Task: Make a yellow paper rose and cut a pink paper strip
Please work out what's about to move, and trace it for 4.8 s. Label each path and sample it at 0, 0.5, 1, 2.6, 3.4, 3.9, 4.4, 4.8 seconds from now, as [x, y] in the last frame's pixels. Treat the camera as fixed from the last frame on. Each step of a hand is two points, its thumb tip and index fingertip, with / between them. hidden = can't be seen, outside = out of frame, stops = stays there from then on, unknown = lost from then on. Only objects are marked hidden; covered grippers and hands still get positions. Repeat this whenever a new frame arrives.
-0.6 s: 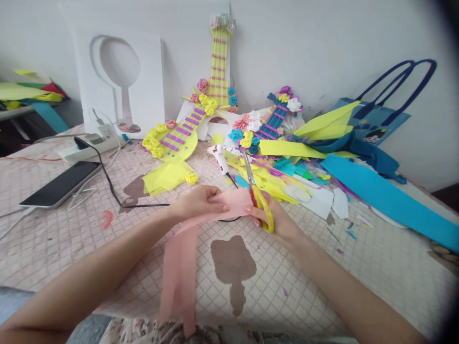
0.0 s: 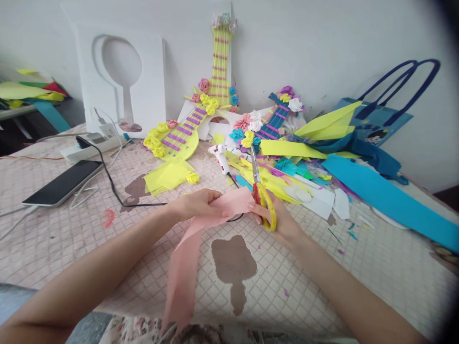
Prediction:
scissors with red and yellow handles: [259, 190] [258, 189] [258, 200] [261, 209] [260, 210] [261, 211] [259, 212] [256, 210]
long pink paper strip: [188, 245] [187, 235] [180, 232] [186, 238] [185, 241] [187, 241] [183, 243] [182, 245]
left hand: [228, 217]/[226, 211] [222, 193]/[219, 193] [216, 182]/[212, 182] [227, 196]/[226, 194] [226, 197]/[228, 193] [226, 197]/[226, 195] [231, 203]/[231, 201] [230, 205]/[231, 203]
right hand: [248, 205]/[255, 198] [259, 199]/[254, 200] [258, 214]/[257, 213] [260, 222]/[266, 227] [257, 218]/[262, 226] [258, 221]/[263, 228] [263, 224]/[261, 231] [259, 221]/[257, 230]

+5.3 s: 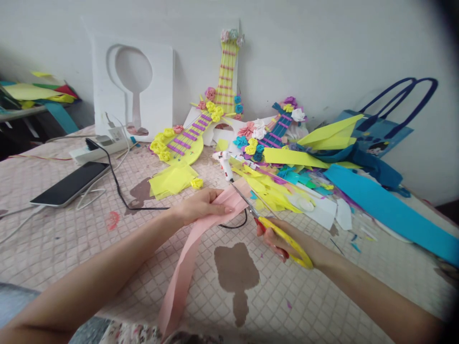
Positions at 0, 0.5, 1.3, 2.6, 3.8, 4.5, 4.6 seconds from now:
long pink paper strip: [187, 252] [186, 253] [187, 253] [187, 255] [208, 250] [294, 161] [294, 162]
left hand: [236, 213]/[235, 210] [235, 212]/[236, 210] [234, 217]/[235, 213] [234, 220]/[235, 216] [235, 198]/[230, 196] [224, 185]/[223, 182] [226, 187]/[225, 185]
right hand: [262, 225]/[260, 238] [260, 228]/[264, 236] [259, 231]/[262, 239] [263, 231]/[262, 239] [217, 232]/[219, 229] [313, 165]/[316, 172] [314, 168]/[313, 176]

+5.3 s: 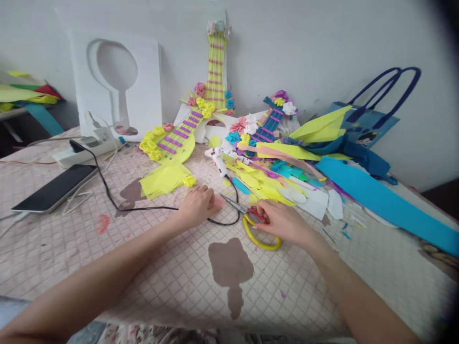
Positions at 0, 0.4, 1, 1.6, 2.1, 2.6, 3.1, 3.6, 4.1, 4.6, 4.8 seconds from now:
small pink paper piece: [218, 204] [216, 204] [216, 206] [216, 206] [236, 214] [238, 207] [237, 212] [237, 208] [239, 204] [237, 207] [236, 214]
left hand: [218, 207]/[212, 206] [218, 202]/[212, 202] [218, 203]/[213, 201] [218, 204]/[211, 207] [238, 219]/[234, 218] [238, 211]/[230, 213] [233, 200]/[230, 213] [232, 206]/[228, 210] [224, 208]/[230, 207] [228, 201]/[228, 199] [237, 213]/[232, 213]
right hand: [256, 225]/[262, 218] [256, 224]/[257, 211] [301, 174]/[297, 180] [288, 179]/[285, 186] [241, 209]/[242, 218] [247, 201]/[248, 207] [246, 204]/[247, 208] [247, 202]/[249, 207] [251, 200]/[253, 204] [248, 203]/[249, 208] [243, 208]/[244, 213]

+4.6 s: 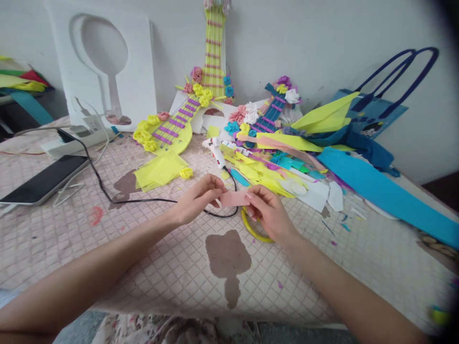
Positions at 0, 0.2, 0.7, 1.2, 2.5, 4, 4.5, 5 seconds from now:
scissors with red and yellow handles: [248, 223] [248, 223] [248, 223] [248, 223] [255, 191] [260, 188] [256, 190] [245, 197]
small pink paper piece: [235, 199] [233, 206] [233, 205] [229, 201] [233, 211] [240, 207] [238, 208] [235, 213]
left hand: [225, 193]/[226, 190] [235, 206]/[229, 205] [235, 205]/[227, 210] [232, 199]/[223, 205] [233, 199]/[233, 200] [233, 208]/[229, 208] [232, 207]/[228, 198] [236, 213]/[233, 204]
right hand: [246, 194]/[247, 200] [241, 200]/[241, 205] [235, 206]/[239, 210] [254, 194]/[256, 201] [241, 209]/[249, 203] [244, 205]/[252, 202] [243, 205]/[249, 203] [234, 215]/[242, 206]

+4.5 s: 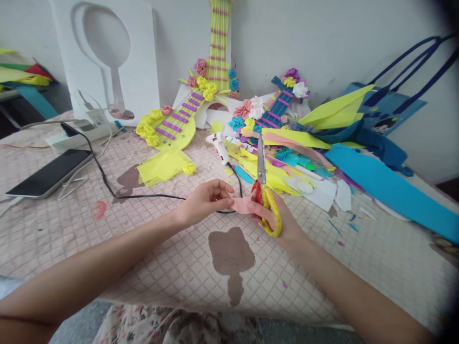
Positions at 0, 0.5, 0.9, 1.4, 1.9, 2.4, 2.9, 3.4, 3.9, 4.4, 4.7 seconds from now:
scissors with red and yellow handles: [263, 186] [250, 193] [256, 192] stops
small pink paper piece: [242, 205] [240, 211] [239, 211] [241, 210] [242, 210] [241, 208] [241, 209] [238, 210] [241, 208] [238, 203] [229, 184]
left hand: [236, 204]/[232, 194] [240, 210]/[238, 201] [243, 212]/[239, 200] [244, 210]/[237, 215] [244, 210]/[235, 215] [241, 201]/[237, 212] [244, 208]/[238, 215] [249, 219]/[242, 224] [244, 207]/[237, 213] [239, 200]/[233, 205] [226, 179]/[221, 186]
right hand: [247, 202]/[254, 200] [238, 212]/[247, 203] [240, 207]/[249, 200] [240, 209]/[250, 199] [240, 208]/[249, 199] [243, 205]/[253, 198] [242, 206]/[252, 199] [240, 207]/[250, 201] [240, 206]/[251, 201] [237, 206]/[248, 198] [249, 199]/[247, 201]

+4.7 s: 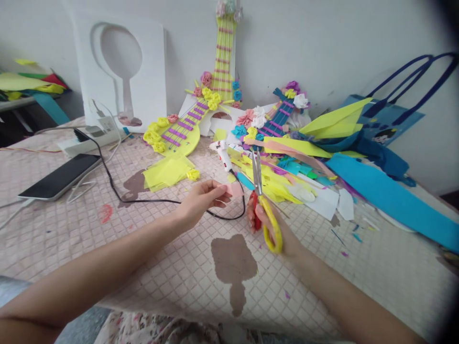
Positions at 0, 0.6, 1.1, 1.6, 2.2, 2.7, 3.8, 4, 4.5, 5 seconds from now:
scissors with red and yellow handles: [260, 199] [251, 211] [249, 212] [247, 212] [246, 213] [246, 213] [255, 203] [262, 197] [260, 199] [278, 194]
small pink paper piece: [232, 191] [215, 164] [223, 177] [222, 178] [222, 179] [221, 179] [219, 198] [218, 194] [237, 217] [246, 212]
left hand: [230, 186]/[225, 193] [209, 163]/[209, 170] [221, 174]/[219, 182] [221, 174]/[219, 181] [220, 174]/[219, 182] [220, 174]/[219, 182] [221, 200]/[218, 200] [225, 195]/[225, 194] [241, 215]/[239, 220] [242, 198]/[244, 204]
right hand: [252, 206]/[250, 208] [251, 225]/[245, 226] [246, 225]/[243, 226] [239, 227]/[244, 228] [240, 225]/[243, 230] [240, 227]/[246, 236] [258, 204]/[251, 218] [261, 198]/[254, 210] [249, 211]/[252, 218] [253, 208]/[259, 207]

